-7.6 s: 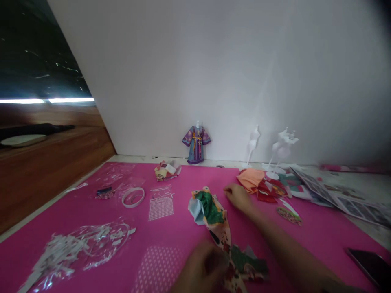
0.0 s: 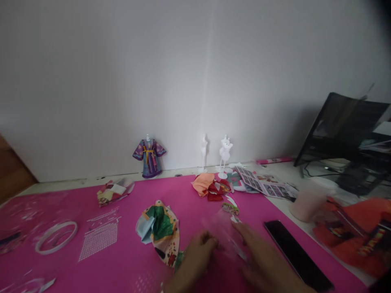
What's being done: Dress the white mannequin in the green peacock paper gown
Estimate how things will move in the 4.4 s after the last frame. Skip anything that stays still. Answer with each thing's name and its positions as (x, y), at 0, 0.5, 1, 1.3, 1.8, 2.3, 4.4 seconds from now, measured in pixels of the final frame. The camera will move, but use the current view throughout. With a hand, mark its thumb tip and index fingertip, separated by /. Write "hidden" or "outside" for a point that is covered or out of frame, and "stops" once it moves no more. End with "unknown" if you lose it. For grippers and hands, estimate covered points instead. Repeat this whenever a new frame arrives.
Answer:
green peacock paper gown: (160, 230) (160, 230) (160, 230) (160, 230) (160, 230) (160, 230) outside
floral and green sleeve piece: hidden (197, 260) (196, 263) (196, 263) (193, 267) outside (216, 217)
floral and green sleeve piece: (179, 260) (179, 260) (179, 260) (181, 272) (160, 287) (170, 292) (196, 220)
clear plastic bag: (226, 233) (250, 185) hidden hidden hidden hidden hidden
left hand: (217, 241)/(221, 246) (193, 269)/(192, 271) (154, 278)/(153, 286) (177, 280)/(175, 283) (160, 279)/(154, 292) outside (112, 249)/(109, 255)
right hand: (246, 263)/(231, 231) (268, 184)/(265, 186) unknown

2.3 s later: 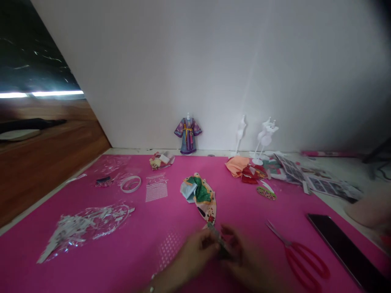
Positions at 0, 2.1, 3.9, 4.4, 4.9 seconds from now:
green peacock paper gown: (199, 195) (173, 226) hidden hidden hidden
white mannequin: (241, 133) (241, 133) (239, 132) (238, 122) (257, 181)
floral and green sleeve piece: (225, 248) (254, 193) stops
floral and green sleeve piece: (214, 235) (229, 194) stops
left hand: (222, 245)/(222, 249) (178, 192)/(174, 196) unknown
right hand: (225, 253)/(219, 232) (215, 217)/(219, 230) (237, 130)/(239, 130) (235, 123)/(240, 124) (244, 168)/(247, 170)

